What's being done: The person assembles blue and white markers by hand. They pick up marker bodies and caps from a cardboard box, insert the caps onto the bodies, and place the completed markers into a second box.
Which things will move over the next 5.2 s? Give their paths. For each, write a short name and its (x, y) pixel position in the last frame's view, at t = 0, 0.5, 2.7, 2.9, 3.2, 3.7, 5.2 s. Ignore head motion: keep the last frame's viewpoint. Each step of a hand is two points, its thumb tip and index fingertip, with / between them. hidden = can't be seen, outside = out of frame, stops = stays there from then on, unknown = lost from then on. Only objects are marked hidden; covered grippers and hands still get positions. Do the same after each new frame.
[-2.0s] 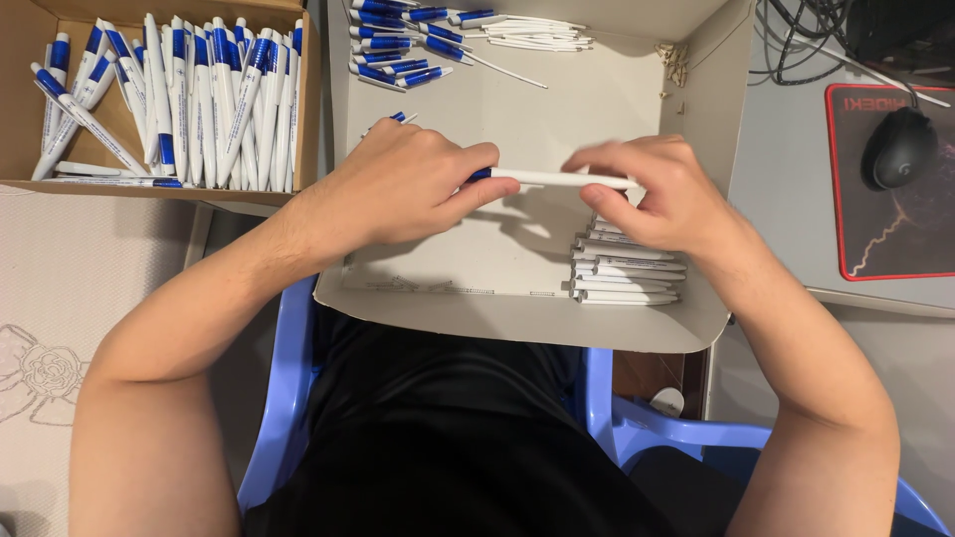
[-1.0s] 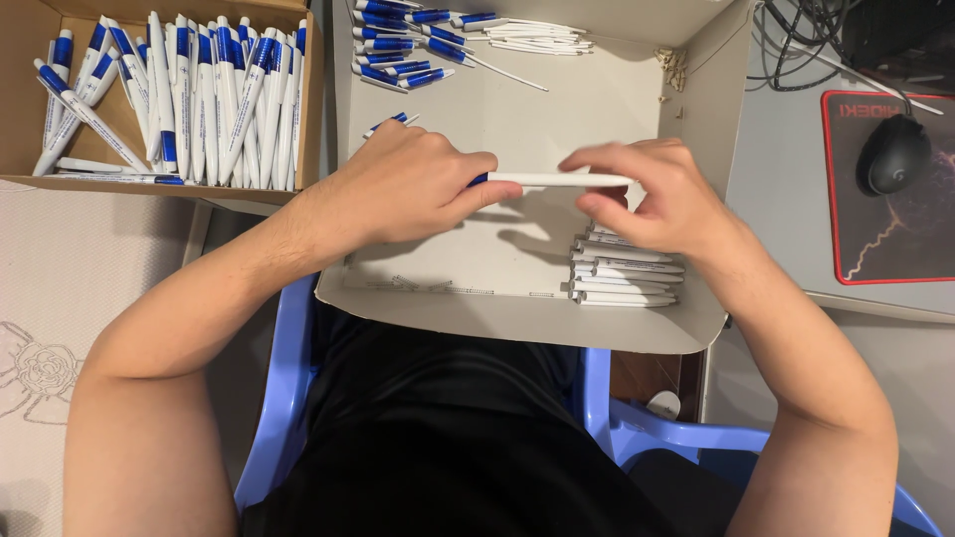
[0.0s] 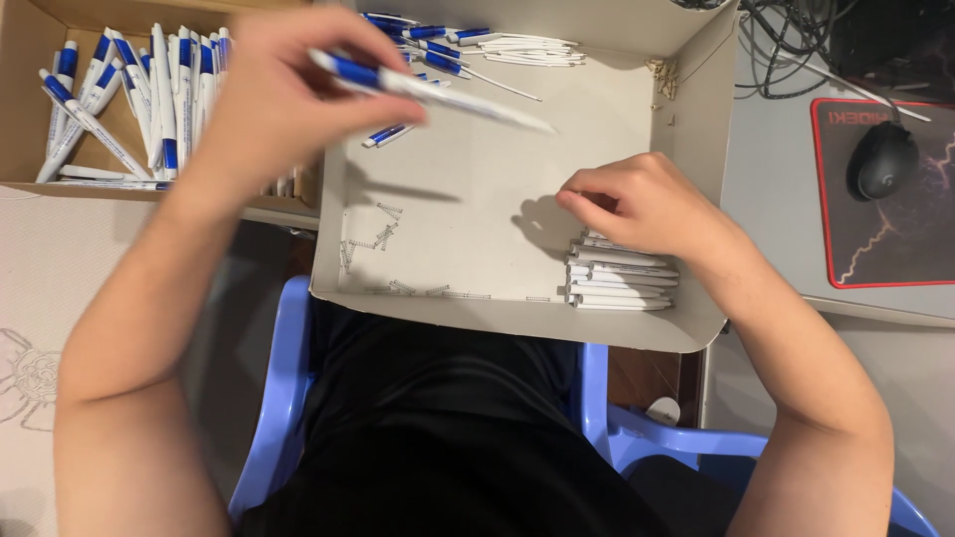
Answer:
assembled blue and white pen: (430, 92) (191, 52) hidden (162, 85) stops
thin white ink refill: (503, 85) (503, 85) (503, 85) (503, 85) (503, 85) (508, 101) (559, 192)
left hand: (427, 116)/(410, 74) (164, 7)/(219, 38) unknown
right hand: (570, 196)/(585, 219) (563, 201)/(588, 225) (577, 207)/(575, 214) (578, 213)/(579, 222) (573, 210)/(574, 220) (569, 208)/(568, 213) (561, 200)/(565, 205)

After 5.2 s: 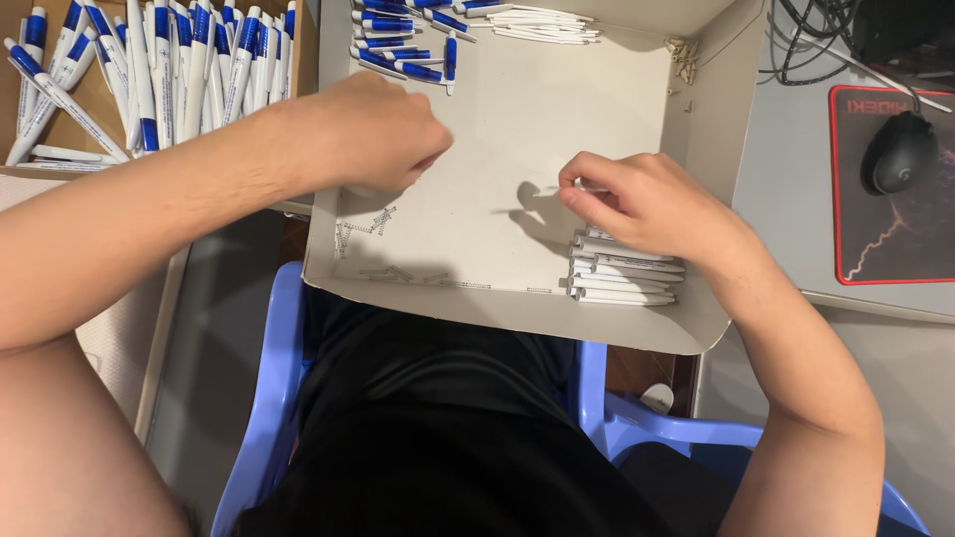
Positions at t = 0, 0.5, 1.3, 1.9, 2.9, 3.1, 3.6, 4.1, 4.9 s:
small metal spring: hidden hidden hidden (546, 199) (551, 175) (549, 185) (555, 180) (543, 184) (548, 177)
left hand: (404, 147)/(402, 165) (397, 136)/(402, 158) (471, 162)/(460, 165) (539, 205)/(542, 196) (544, 184)/(530, 185) (548, 181)/(534, 174) (533, 187)/(542, 202) (515, 183)/(522, 208) (525, 178)/(533, 207)
right hand: (572, 191)/(576, 196) (576, 192)/(569, 201) (574, 189)/(576, 187) (572, 198)/(565, 196) (579, 181)/(584, 176) (586, 183)/(577, 185) (586, 174)/(574, 180) (575, 188)/(571, 167) (575, 181)/(556, 182)

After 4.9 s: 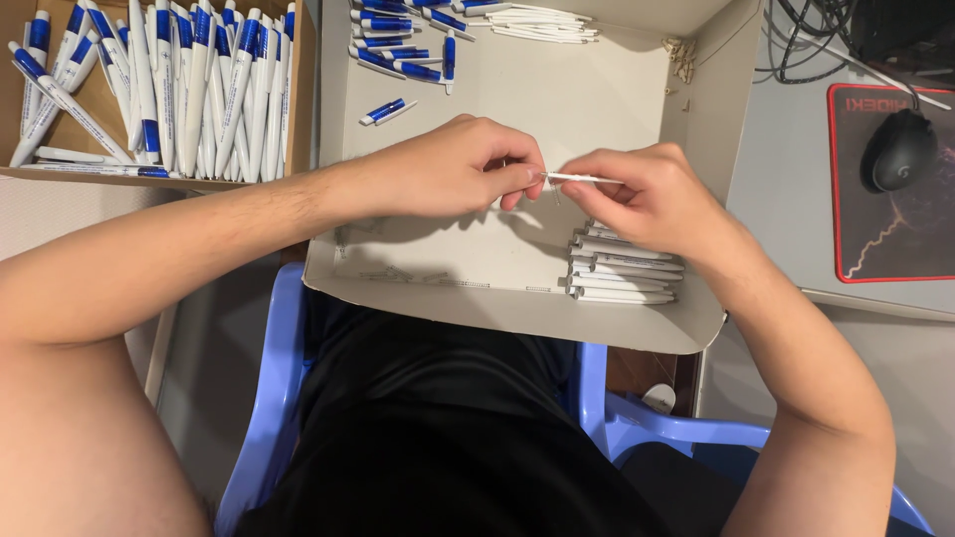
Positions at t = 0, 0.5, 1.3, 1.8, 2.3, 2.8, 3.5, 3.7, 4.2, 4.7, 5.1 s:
thin white ink refill: (582, 178) (578, 178) (578, 159) (576, 170) (641, 135) (660, 128) (681, 103) (692, 100) (618, 138) (568, 145) (545, 150)
small metal spring: (545, 176) (545, 178) (537, 147) (542, 163) (581, 137) (621, 111) (650, 74) (662, 70) (570, 132) (540, 146) hidden
white pen barrel: hidden hidden hidden hidden (631, 214) (622, 193) (610, 161) (607, 153) (528, 133) (524, 156) (528, 154)
left hand: (522, 178)/(531, 206) (522, 177)/(514, 212) (509, 141)/(528, 156) (522, 161)/(533, 182) (525, 195)/(529, 147) (581, 192)/(591, 194) (600, 180)/(622, 167) (601, 141)/(609, 131) (523, 142)/(544, 127) (521, 165)/(519, 160) (514, 159)/(519, 165)
right hand: (572, 180)/(553, 182) (573, 192)/(567, 184) (577, 165)/(571, 171) (573, 175)/(564, 173) (614, 126)/(613, 126) (644, 121)/(656, 131) (667, 89)/(675, 95) (678, 84)/(688, 93) (602, 136)/(599, 138) (565, 134)/(563, 142) (562, 122)/(571, 156)

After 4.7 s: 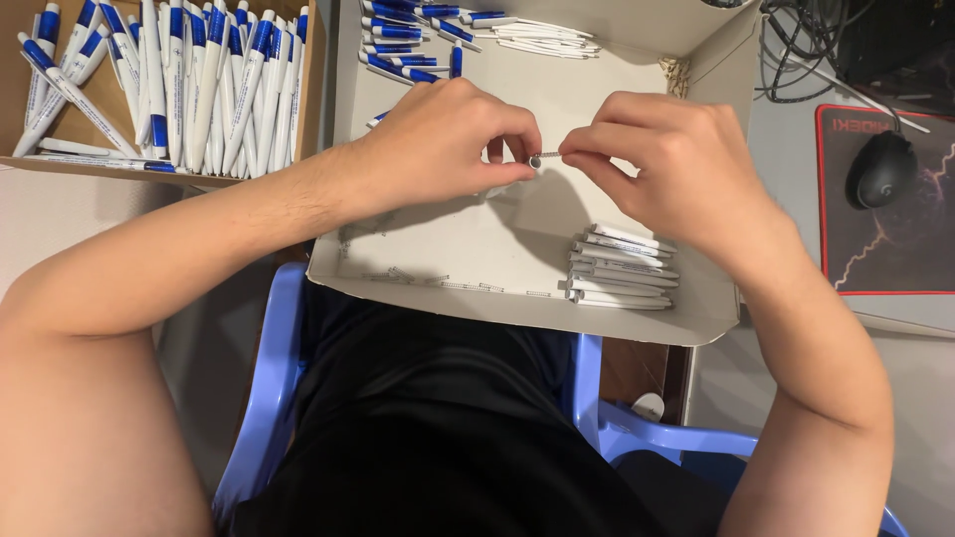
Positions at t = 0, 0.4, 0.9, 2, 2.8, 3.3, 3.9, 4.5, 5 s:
thin white ink refill: (575, 154) (552, 157) hidden hidden hidden hidden hidden hidden hidden
white pen barrel: (531, 163) (535, 161) (522, 163) (513, 170) (509, 181) stops
blue pen cap with white clip: (382, 116) (382, 116) (382, 116) (407, 111) (521, 172) (521, 179) stops
small beige clicker piece: hidden hidden hidden hidden hidden hidden hidden (620, 88) (542, 168)
left hand: (528, 171)/(526, 166) (522, 165)/(526, 171) (535, 169)/(523, 165) (397, 117)/(379, 96) (519, 184)/(530, 177) (515, 191)/(524, 186) (508, 188)/(521, 184) (502, 189)/(514, 186) (508, 194)/(521, 186)
right hand: (572, 143)/(570, 150) (570, 132)/(578, 164) (531, 160)/(546, 128) (512, 186)/(504, 185) (516, 185)/(535, 190) (631, 116)/(621, 103) (707, 122)/(687, 118) (629, 92)/(637, 88) (549, 175)/(536, 166)

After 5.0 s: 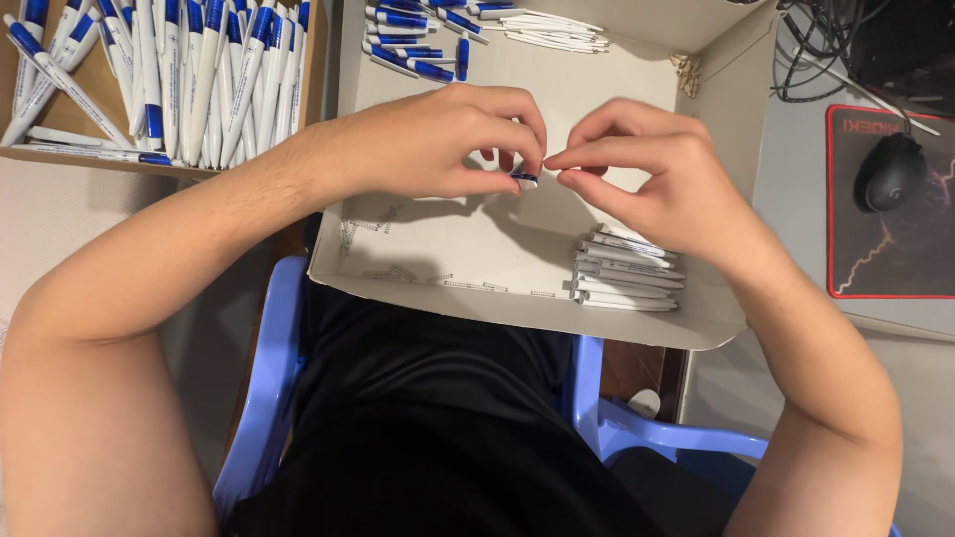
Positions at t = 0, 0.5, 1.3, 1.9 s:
small beige clicker piece: (554, 169) (542, 179) (536, 181) (532, 185)
right hand: (560, 175)/(548, 166) (543, 184)/(545, 178) (542, 185)/(533, 178) (539, 188)/(533, 178)

